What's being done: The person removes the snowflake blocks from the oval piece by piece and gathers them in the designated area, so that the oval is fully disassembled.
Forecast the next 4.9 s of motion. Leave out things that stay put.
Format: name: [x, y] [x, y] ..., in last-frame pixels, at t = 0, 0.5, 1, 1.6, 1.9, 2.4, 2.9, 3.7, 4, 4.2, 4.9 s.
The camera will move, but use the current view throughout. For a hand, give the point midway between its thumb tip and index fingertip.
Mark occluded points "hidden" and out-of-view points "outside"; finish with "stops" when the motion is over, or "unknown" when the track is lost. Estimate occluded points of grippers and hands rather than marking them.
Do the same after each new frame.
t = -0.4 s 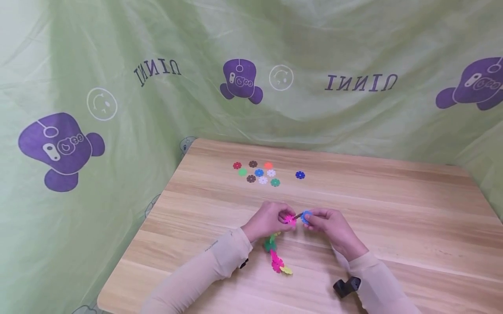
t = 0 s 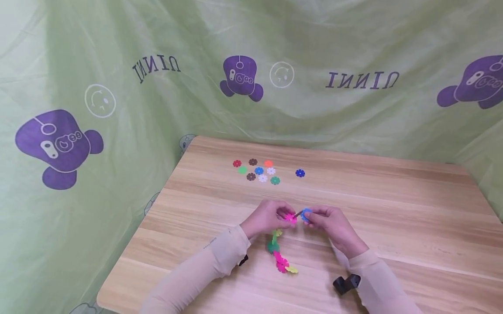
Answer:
light blue snowflake block: [307, 215] [305, 214] [305, 205] [292, 185] [289, 179] stops
brown snowflake block: [299, 214] [297, 215] [291, 213] [286, 212] [282, 213] [280, 212] [282, 211] [293, 213] [295, 218] [294, 221] [290, 221]
pink snowflake block: [290, 217] [293, 223] [288, 223] [283, 223] [279, 223] [278, 222] [280, 221] [289, 224] [292, 227] stops
dark blue snowflake block: hidden [285, 230] [281, 231] [277, 231] [274, 231] [272, 230] [274, 229] [282, 231] [285, 234] stops
yellow snowflake block: [277, 233] [279, 236] [277, 236] [273, 238] [270, 238] [269, 237] [271, 236] [278, 237] [280, 240] [279, 243] [277, 243]
teal green snowflake block: [273, 247] [280, 254] [280, 255] [277, 255] [275, 256] [274, 255] [275, 254] [281, 255] [282, 259] [281, 262] [278, 263]
pink snowflake block: [278, 257] [287, 263] [287, 263] [285, 263] [283, 262] [282, 262] [282, 261] [289, 263] [289, 267] [287, 270] [283, 273]
joined pink and yellow snowflake blocks: [287, 268] [298, 271] [300, 269] [298, 268] [295, 267] [294, 266] [294, 265] [301, 271] [302, 275] [300, 279] [295, 283]
left hand: [296, 223] [294, 222] [288, 221] [283, 221] [280, 222] [279, 221] [281, 221] [289, 223] [292, 226] stops
right hand: [306, 216] [304, 214] [303, 206] [293, 185] [291, 182] [293, 180] [294, 182] [296, 211] [294, 220] [294, 223] [291, 225]

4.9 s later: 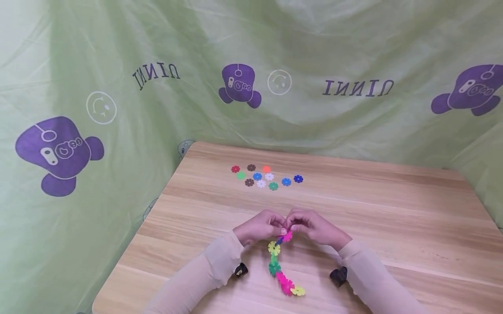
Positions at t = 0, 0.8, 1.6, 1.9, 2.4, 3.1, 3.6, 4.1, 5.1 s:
brown snowflake block: [287, 226] [289, 210] [309, 185] [309, 181] stops
pink snowflake block: [288, 235] [284, 229] [275, 226] [275, 225] [276, 225] [283, 225] [289, 226] [293, 221] [296, 213]
dark blue snowflake block: [280, 241] [277, 235] [270, 234] [270, 234] [270, 233] [277, 233] [282, 233] [286, 228] [288, 222]
yellow snowflake block: [274, 249] [271, 243] [266, 242] [266, 242] [267, 241] [272, 240] [276, 240] [279, 235] [281, 224]
light green snowflake block: [273, 259] [271, 253] [268, 252] [268, 251] [269, 251] [273, 250] [276, 250] [278, 244] [279, 236]
teal green snowflake block: [275, 269] [272, 262] [271, 259] [271, 259] [271, 258] [275, 257] [277, 258] [279, 252] [278, 244]
pink snowflake block: [281, 278] [278, 272] [279, 266] [279, 265] [278, 265] [282, 265] [285, 266] [285, 260] [283, 252]
joined pink and yellow snowflake blocks: [292, 289] [291, 281] [290, 273] [291, 270] [291, 271] [294, 272] [297, 273] [296, 268] [293, 259]
left hand: [289, 235] [285, 229] [276, 226] [276, 226] [276, 226] [282, 223] [286, 221] [290, 224] [288, 227]
right hand: [288, 230] [291, 215] [312, 184] [314, 182] [316, 181] [300, 195] [290, 228] [291, 227] [292, 216]

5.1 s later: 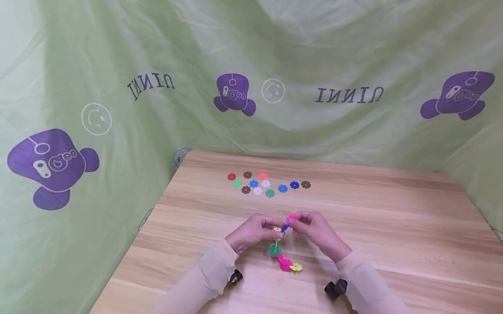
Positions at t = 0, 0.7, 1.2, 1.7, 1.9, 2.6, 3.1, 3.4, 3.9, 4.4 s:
pink snowflake block: [292, 219] [301, 197] [301, 193] stops
dark blue snowflake block: [284, 228] [282, 226] [280, 225] [282, 224] [283, 225] [286, 225] [289, 225] [291, 224] [291, 223] [296, 216]
right hand: [288, 222] [300, 199] [301, 197] [303, 196] [304, 196] [289, 213] [286, 230] [287, 229] [288, 227] [291, 218]

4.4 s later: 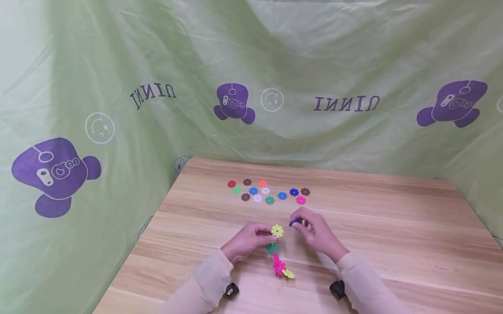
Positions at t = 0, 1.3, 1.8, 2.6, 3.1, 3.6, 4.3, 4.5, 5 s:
dark blue snowflake block: [296, 222] [291, 202] stops
yellow snowflake block: [277, 231] [274, 229] [275, 228] [279, 228] [285, 229] [287, 227] [287, 230] [288, 228] [305, 206]
light green snowflake block: hidden [274, 241] [273, 240] [277, 239] [281, 237] [281, 235] [282, 237] [283, 236] [280, 232]
teal green snowflake block: [272, 249] hidden hidden [274, 246] [276, 247] [276, 238] stops
pink snowflake block: [276, 259] [272, 254] [271, 253] [272, 254] [276, 255] [275, 251] stops
joined pink and yellow snowflake blocks: [284, 270] [278, 264] [278, 262] [279, 264] [280, 266] [279, 263] [277, 265] [278, 265] [277, 261]
right hand: [291, 225] [294, 207] [293, 206] [290, 216] [284, 235] [285, 232] [286, 234] [287, 233] [300, 211]

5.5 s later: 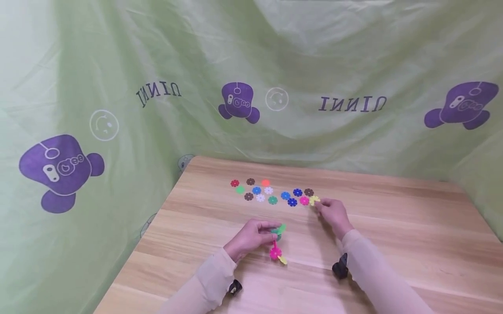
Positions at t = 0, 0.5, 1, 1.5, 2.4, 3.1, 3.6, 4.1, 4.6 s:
light green snowflake block: [281, 229] [282, 226] [284, 228] [286, 228] [287, 234] [290, 233] [310, 205] stops
right hand: [316, 205] [321, 204] [320, 202] [311, 203] [285, 238] [286, 237] [307, 207] [318, 203] [318, 204]

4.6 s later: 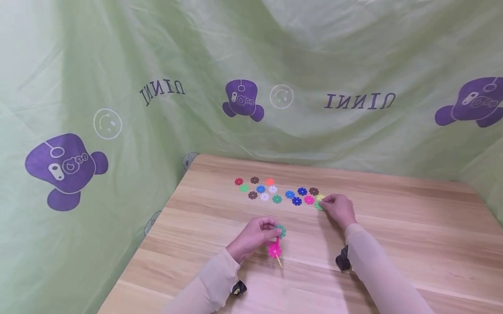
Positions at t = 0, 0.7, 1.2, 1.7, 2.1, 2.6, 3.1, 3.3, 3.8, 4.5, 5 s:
teal green snowflake block: [281, 231] [282, 231] [288, 231] [291, 227] [291, 224] [294, 224] [296, 223] [303, 216] [322, 202] [333, 196] [330, 196]
pink snowflake block: [278, 241] [280, 241] [285, 242] [289, 238] [288, 234] [290, 234] [292, 235] [290, 234] [285, 227] [281, 226] [281, 226]
joined pink and yellow snowflake blocks: [277, 255] [281, 255] [286, 260] [285, 258] [286, 255] [292, 250] [292, 254] [290, 255] [276, 261] stops
left hand: [282, 233] [283, 232] [287, 234] [291, 240] [292, 239] [295, 237] [297, 240] [294, 239] [289, 231] [286, 230] [285, 231]
right hand: [323, 204] [317, 205] [289, 237] [291, 231] [290, 228] [290, 230] [294, 230] [300, 221] [322, 202] [336, 198] [336, 199]

